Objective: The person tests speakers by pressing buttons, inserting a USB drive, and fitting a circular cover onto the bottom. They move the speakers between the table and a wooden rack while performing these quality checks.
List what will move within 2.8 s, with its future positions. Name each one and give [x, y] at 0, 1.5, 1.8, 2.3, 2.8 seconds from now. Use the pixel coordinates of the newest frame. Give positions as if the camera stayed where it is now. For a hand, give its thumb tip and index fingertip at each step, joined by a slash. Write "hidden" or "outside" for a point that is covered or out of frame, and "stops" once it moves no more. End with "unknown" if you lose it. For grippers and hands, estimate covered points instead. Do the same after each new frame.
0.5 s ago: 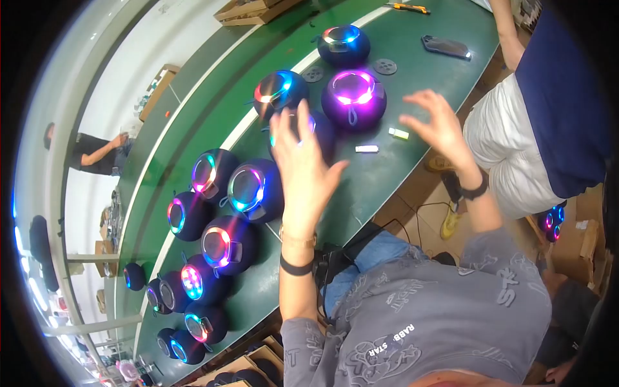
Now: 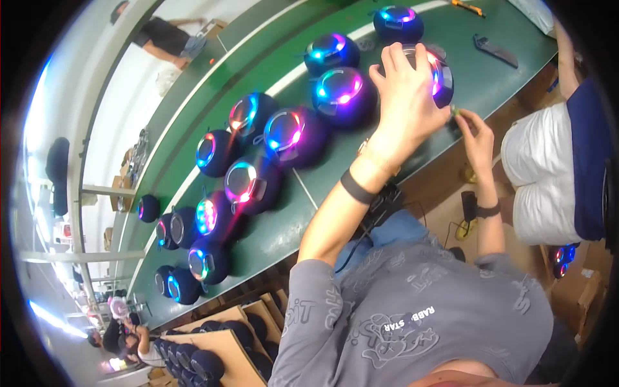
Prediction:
round black speaker with LED ring: [426, 77] [333, 181] [336, 180] [345, 177] [341, 179]
light green USB drive: [454, 112] [347, 165] [351, 166] [367, 158] [371, 151]
left hand: [438, 106]/[418, 51] [359, 207]/[309, 155] [361, 207]/[314, 153] [367, 202]/[317, 150] [363, 202]/[309, 153]
right hand: [456, 119]/[457, 111] [355, 170]/[354, 165] [359, 171]/[357, 165] [378, 161]/[375, 149] [376, 155]/[368, 153]

